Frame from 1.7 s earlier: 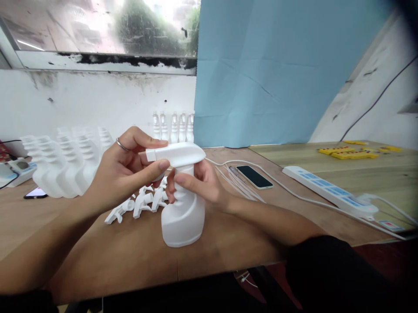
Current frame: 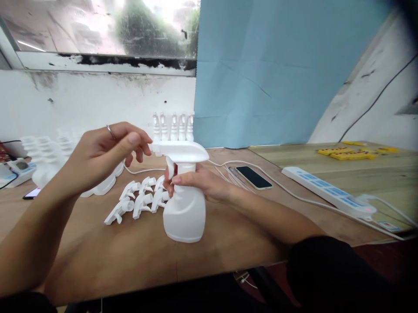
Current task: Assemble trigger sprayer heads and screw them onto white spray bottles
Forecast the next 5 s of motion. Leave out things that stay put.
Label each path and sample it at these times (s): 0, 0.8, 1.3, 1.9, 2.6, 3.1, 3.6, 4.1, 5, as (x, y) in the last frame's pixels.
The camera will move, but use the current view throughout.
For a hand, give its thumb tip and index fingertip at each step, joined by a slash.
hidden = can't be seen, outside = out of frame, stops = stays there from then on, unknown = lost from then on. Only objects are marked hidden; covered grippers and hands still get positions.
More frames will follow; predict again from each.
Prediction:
white spray bottle: (184, 213) (150, 124) (146, 144) (150, 142) stops
white trigger sprayer head: (181, 153) (152, 67) (143, 118) (149, 118) stops
white trigger sprayer head: hidden (178, 199) (178, 199) (178, 199) (178, 199) (181, 196) (192, 207) (191, 209) (182, 211)
small white ring gasket: hidden (201, 187) (201, 187) (201, 187) (201, 187) (201, 187) (201, 189) (202, 190) (189, 204)
left hand: (140, 141)/(151, 146) (152, 130)/(143, 117) (149, 147)/(140, 140) (151, 145)/(148, 146) (183, 192)/(186, 185) (185, 218)/(187, 215) (188, 223)/(199, 217) (187, 215)/(196, 205) (188, 212)/(188, 204)
right hand: (171, 182)/(167, 180) (206, 162)/(205, 159) (203, 191)/(203, 193) (204, 193)/(204, 195) (204, 190)/(199, 191) (239, 164)/(244, 164) (202, 192)/(199, 193) (202, 192)/(198, 194) (196, 210)/(188, 209)

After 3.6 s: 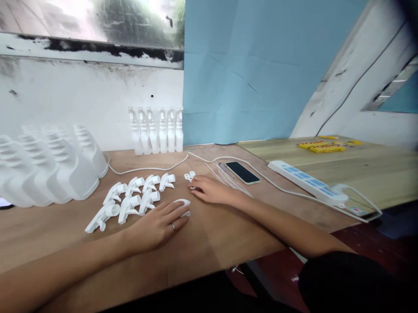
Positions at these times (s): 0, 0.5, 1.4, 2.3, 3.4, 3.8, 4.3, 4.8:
white trigger sprayer head: (183, 207) (182, 209) (173, 211) (178, 212) (180, 212) stops
small white ring gasket: (192, 188) (193, 189) (178, 205) hidden hidden hidden hidden hidden
translucent dip tube: hidden hidden hidden hidden hidden (237, 187) (237, 170) (225, 138)
left hand: (179, 224)/(190, 218) (177, 216)/(187, 205) (178, 213)/(179, 204) (180, 219)/(177, 212) (180, 218)/(179, 208) (179, 218)/(180, 207) (179, 219)/(181, 204) (180, 219)/(182, 202)
right hand: (193, 190)/(190, 191) (193, 190)/(189, 192) (186, 211)/(178, 210) (185, 219)/(180, 212) (209, 168)/(208, 171) (218, 175)/(217, 174) (224, 158)/(219, 159) (217, 150)/(216, 153)

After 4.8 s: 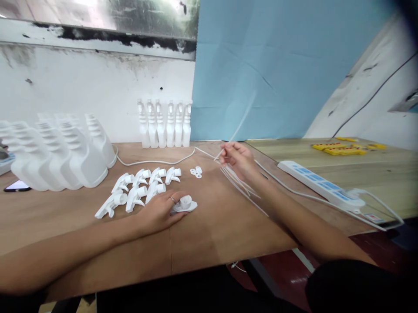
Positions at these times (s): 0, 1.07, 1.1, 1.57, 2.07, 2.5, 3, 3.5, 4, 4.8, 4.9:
white trigger sprayer head: (185, 205) (184, 206) (184, 206) (184, 205) (185, 203) (184, 205) (208, 162) (225, 130) (311, 32) (272, 38) (237, 51)
white spray bottle: (92, 164) (92, 164) (92, 164) (92, 164) (92, 164) (92, 164) (92, 164) (105, 137) (121, 150) (126, 153) (137, 154)
translucent dip tube: (235, 133) (223, 161) (223, 161) (197, 152) (180, 161) (183, 161) (193, 152) (205, 142) (211, 72) (199, 99) (192, 105)
left hand: (185, 211)/(187, 196) (184, 211)/(189, 197) (184, 211)/(188, 197) (183, 211)/(186, 199) (186, 209)/(188, 197) (171, 184)/(168, 175) (84, 131)/(59, 129) (89, 105)/(74, 88) (135, 130)/(141, 118) (143, 133)/(155, 120) (150, 137)/(160, 119)
right hand: (226, 145)/(225, 148) (192, 196)/(195, 200) (191, 196)/(194, 199) (184, 194)/(189, 199) (191, 193)/(185, 186) (194, 196)/(182, 195) (209, 167)/(204, 157) (217, 139)/(219, 125) (294, 40)/(284, 43) (255, 57)/(241, 59) (227, 72)/(217, 76)

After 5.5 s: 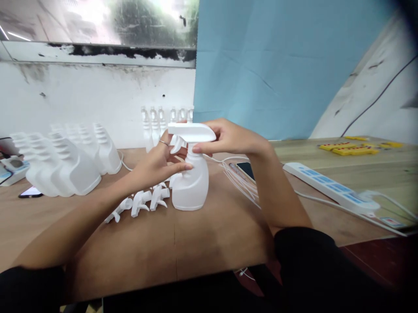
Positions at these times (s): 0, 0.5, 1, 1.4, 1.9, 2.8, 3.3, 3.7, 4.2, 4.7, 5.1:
white trigger sprayer head: (191, 134) (190, 128) (190, 129) (190, 131) (188, 132) (188, 132) (188, 132) (190, 130) (215, 92) (139, 109) (127, 114)
white spray bottle: (190, 184) (190, 185) (189, 185) (189, 188) (189, 189) (189, 189) (189, 189) (189, 189) (181, 149) (136, 139) (135, 141)
left hand: (196, 168)/(188, 121) (184, 144)/(184, 124) (183, 131)/(178, 128) (183, 132)/(178, 128) (182, 134)/(174, 131) (181, 134)/(171, 131) (167, 123)/(171, 119) (158, 173)/(166, 162) (176, 151)/(178, 138) (137, 143)/(131, 139) (138, 143)/(132, 141)
right hand: (193, 150)/(197, 148) (188, 145)/(185, 140) (189, 144)/(181, 146) (184, 147)/(180, 146) (181, 147)/(179, 143) (185, 146)/(180, 147) (180, 153)/(172, 146) (181, 153)/(177, 151) (202, 115)/(200, 101) (223, 110)/(224, 94) (219, 118)/(219, 104)

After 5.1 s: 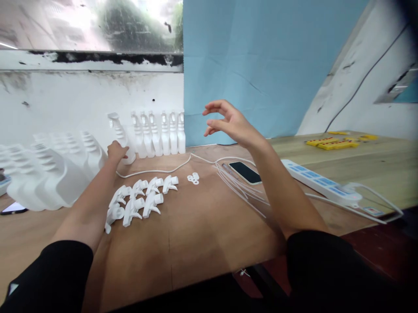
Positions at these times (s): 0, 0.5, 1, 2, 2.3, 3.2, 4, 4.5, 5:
white trigger sprayer head: (114, 121) (123, 119) stops
white trigger sprayer head: (170, 183) (170, 183) (170, 183) (180, 191) (189, 202) (173, 220) (178, 223) stops
small white ring gasket: (195, 182) (195, 182) (195, 182) (194, 182) (193, 181) (181, 215) hidden hidden hidden
left hand: (129, 149)/(123, 148) (132, 145)/(129, 145) (133, 148)/(131, 150) (176, 210)/(185, 199) (186, 225)/(194, 216) (177, 226)/(181, 208) (177, 229)/(181, 219) (178, 230)/(181, 222) (177, 230)/(182, 217)
right hand: (206, 122)/(205, 109) (203, 131)/(201, 120) (200, 145)/(195, 139) (194, 184)/(187, 182) (194, 183)/(188, 184) (188, 223)/(181, 224) (186, 231)/(180, 221) (189, 229)/(181, 214) (215, 164)/(213, 166)

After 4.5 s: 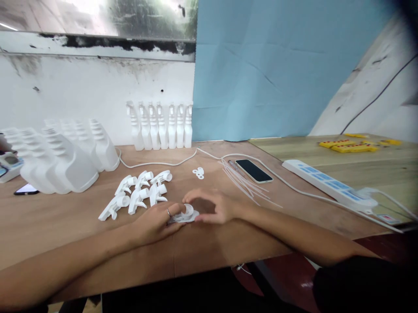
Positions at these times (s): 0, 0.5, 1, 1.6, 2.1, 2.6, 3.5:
translucent dip tube: hidden hidden (249, 185) (250, 184) (216, 148) (194, 151) (192, 154)
left hand: (182, 221)/(185, 213) (181, 221)/(186, 209) (183, 220)/(187, 219) (184, 222)/(189, 205) (184, 221)/(190, 205) (184, 223)/(189, 208) (183, 221)/(184, 214)
right hand: (194, 220)/(187, 206) (223, 159)/(220, 161) (230, 172)/(239, 174) (239, 177)/(243, 179) (220, 163)/(221, 162) (184, 165)/(196, 184) (184, 168)/(194, 186)

